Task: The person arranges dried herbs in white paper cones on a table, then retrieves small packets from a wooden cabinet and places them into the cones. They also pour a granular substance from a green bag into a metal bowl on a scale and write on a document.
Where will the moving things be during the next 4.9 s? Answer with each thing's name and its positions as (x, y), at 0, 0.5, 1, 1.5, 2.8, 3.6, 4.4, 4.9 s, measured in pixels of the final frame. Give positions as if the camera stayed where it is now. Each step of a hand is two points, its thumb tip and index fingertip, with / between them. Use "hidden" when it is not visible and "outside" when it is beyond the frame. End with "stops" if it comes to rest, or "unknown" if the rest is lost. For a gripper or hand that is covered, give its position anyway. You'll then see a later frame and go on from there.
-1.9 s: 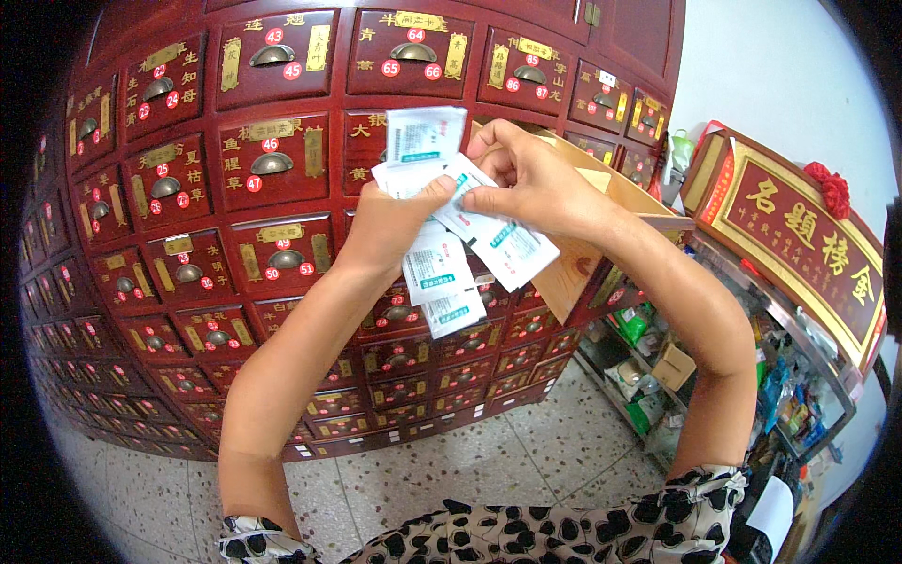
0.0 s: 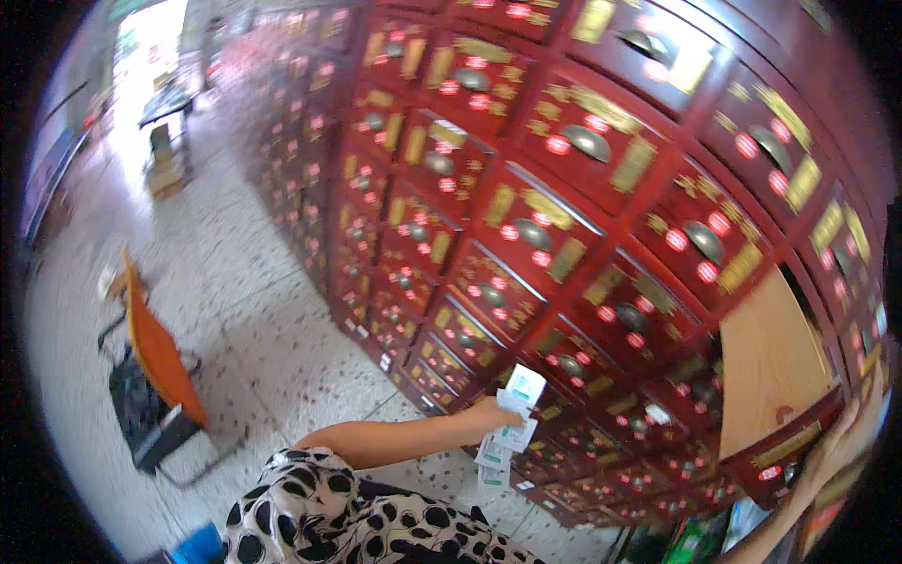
bunch of white and teal sachets: (509, 423) (358, 418) (290, 315) (235, 239) (197, 126) (193, 112) (193, 103) (189, 101)
left hand: (522, 420)/(525, 415) (371, 413)/(367, 410) (294, 318)/(293, 322) (235, 232)/(233, 235) (198, 123)/(198, 127) (193, 109)/(193, 110) (194, 100)/(193, 102) (190, 99)/(189, 101)

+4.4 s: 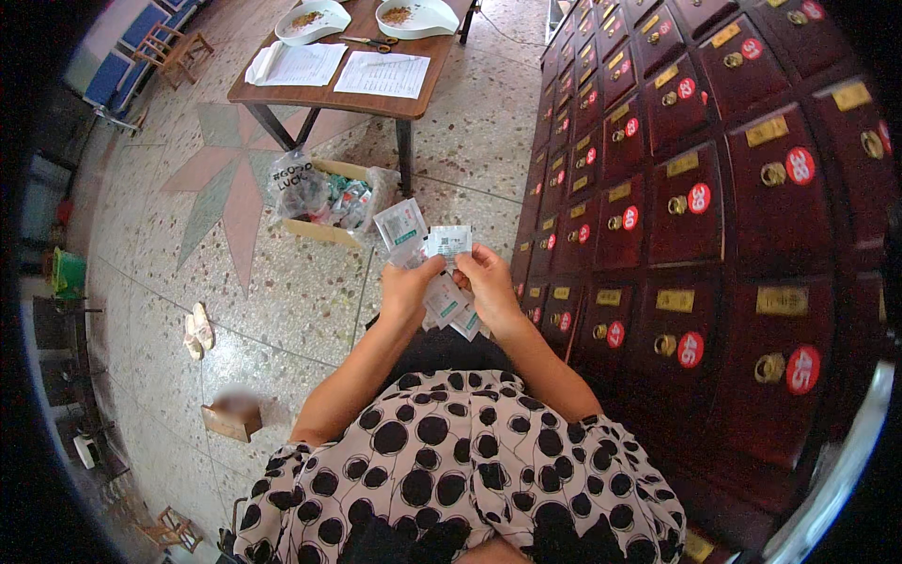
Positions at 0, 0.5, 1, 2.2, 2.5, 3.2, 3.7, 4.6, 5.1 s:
bunch of white and teal sachets: (430, 265) (444, 151) (441, 106) (418, 41) (407, 46) (432, 3) outside outside outside
white and teal sachet: (450, 243) (460, 129) (489, 81) (436, 35) stops
white and teal sachet: hidden hidden hidden (420, 22) outside stops
left hand: (439, 264)/(435, 251) (451, 145)/(445, 137) (426, 83)/(437, 89) (417, 27)/(414, 32) (393, 32)/(392, 39) outside/(410, 1) outside outside outside
right hand: (458, 257)/(452, 256) (467, 144)/(463, 145) (494, 87)/(492, 91) (415, 15)/(416, 21) outside outside outside outside outside

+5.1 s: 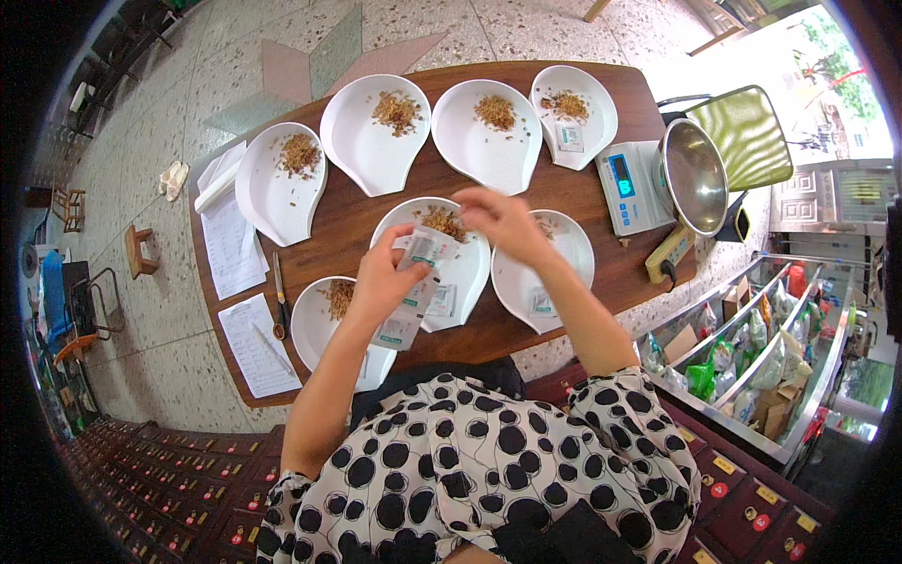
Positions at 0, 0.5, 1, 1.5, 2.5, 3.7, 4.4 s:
bunch of white and teal sachets: (413, 286) (386, 287) (393, 259) hidden hidden hidden hidden
white and teal sachet: hidden (514, 170) (496, 169) stops
white and teal sachet: hidden hidden (404, 239) (395, 158) (369, 169) stops
white and teal sachet: hidden hidden (384, 280) (296, 224) (284, 224) stops
left hand: (425, 267)/(413, 233) (386, 263)/(385, 266) (383, 268)/(376, 265) (301, 226)/(301, 220) (284, 394)/(270, 377) stops
right hand: (471, 214)/(468, 196) (518, 160)/(518, 159) (400, 234)/(400, 233) (409, 159)/(412, 127) (276, 320)/(271, 321) (263, 336)/(268, 335) (273, 332)/(260, 327)

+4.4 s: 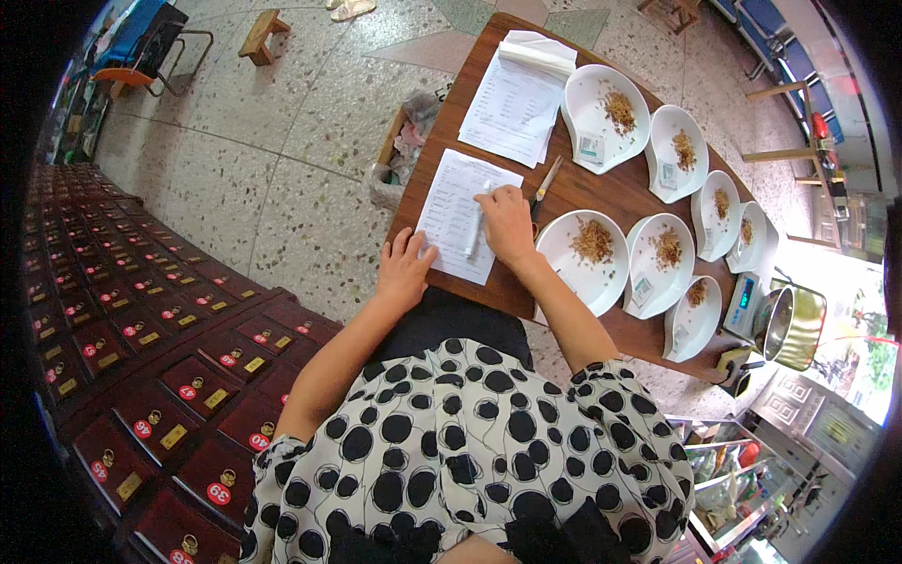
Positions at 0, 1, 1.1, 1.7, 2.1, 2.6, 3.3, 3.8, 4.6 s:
white pen: (476, 223) (480, 195) (480, 195) hidden hidden hidden hidden hidden hidden
left hand: (423, 283)/(433, 250) (394, 280)/(387, 252) (386, 280)/(378, 253) (284, 325)/(284, 319) (268, 295)/(271, 293) (221, 271)/(226, 272) (152, 236)/(157, 236) (162, 159)/(169, 163) (193, 61)/(199, 62)
right hand: (488, 214)/(479, 199) (441, 247)/(447, 235) (440, 248)/(448, 235) (477, 212)/(493, 209) (401, 127)/(411, 127) (148, 174)/(153, 169) (135, 198)/(140, 194) (139, 173)/(141, 172) (121, 207)/(129, 206)

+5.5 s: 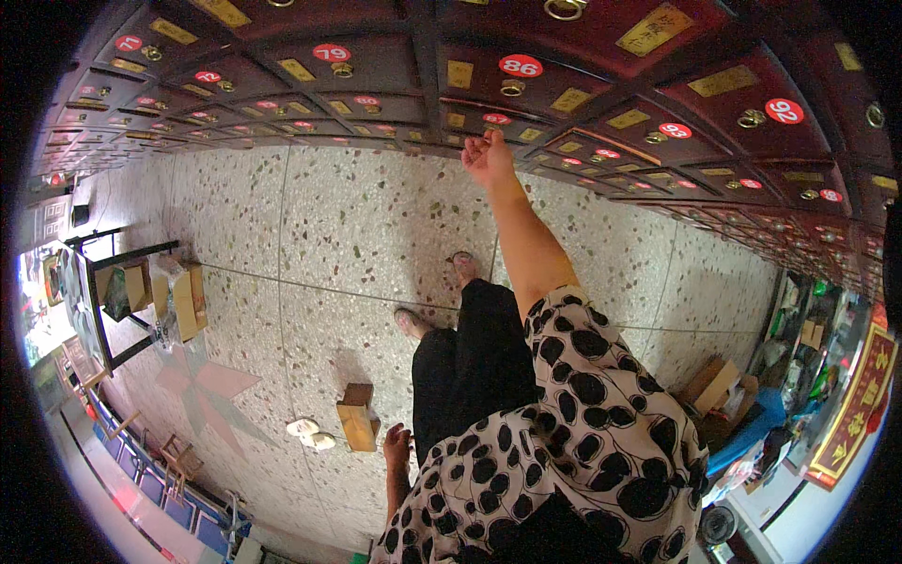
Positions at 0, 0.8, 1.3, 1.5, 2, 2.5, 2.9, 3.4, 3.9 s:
two-compartment wooden drawer: (495, 128) (481, 200) stops
clear plastic bag: hidden hidden hidden hidden hidden hidden hidden (459, 219) (348, 347)
stack of white printed packets: hidden hidden hidden hidden hidden hidden hidden (459, 219) (348, 347)
left hand: (406, 431)/(402, 425) (377, 399)/(375, 397) (387, 395)/(385, 387) (395, 399)/(392, 389) (397, 395)/(393, 384) (395, 394)/(390, 385) (399, 400)/(395, 390) (397, 382)/(393, 374) (327, 349)/(298, 324)
right hand: (497, 128)/(486, 135) (449, 289)/(445, 297) (483, 241)/(478, 229) (489, 232)/(488, 215) (469, 271)/(463, 253) (442, 223)/(441, 204) (454, 217)/(468, 215) (467, 212)/(483, 191) (354, 315)/(331, 287)

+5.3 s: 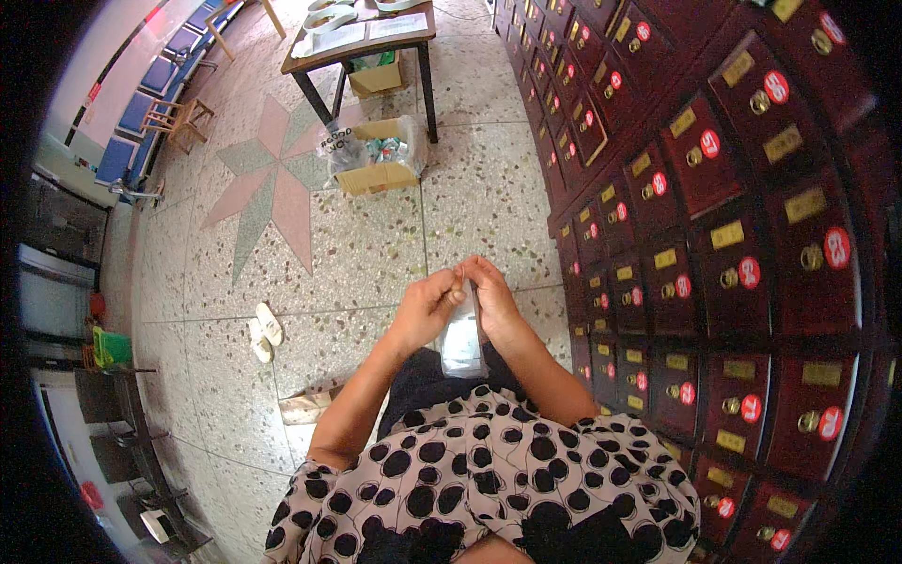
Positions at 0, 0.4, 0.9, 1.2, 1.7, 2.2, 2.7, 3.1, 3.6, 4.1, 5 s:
clear plastic bag: (462, 333) (470, 228) (474, 132) (476, 102) (500, 57) (461, 26) (445, 5) (428, 16) (416, 27) (388, 69) (385, 58)
stack of white printed packets: (462, 336) (470, 231) (475, 134) (477, 104) (501, 58) (461, 26) (447, 5) (430, 13) (410, 27) (362, 83) (348, 95)
left hand: (465, 293)/(455, 294) (463, 193)/(460, 194) (463, 115)/(456, 121) (475, 85)/(466, 92) (504, 41)/(497, 48) (476, 23)/(473, 26) outside/(451, 8) (418, 17)/(403, 17) (408, 26)/(391, 30) (358, 86)/(348, 97) (348, 96)/(339, 116)
right hand: (464, 264)/(465, 271) (460, 179)/(460, 185) (472, 106)/(473, 108) (470, 84)/(471, 85) (487, 50)/(486, 56) (465, 28)/(461, 36) (445, 7)/(439, 16) (426, 6)/(422, 11) (411, 17)/(414, 22) (390, 53)/(386, 56) (392, 43)/(385, 40)

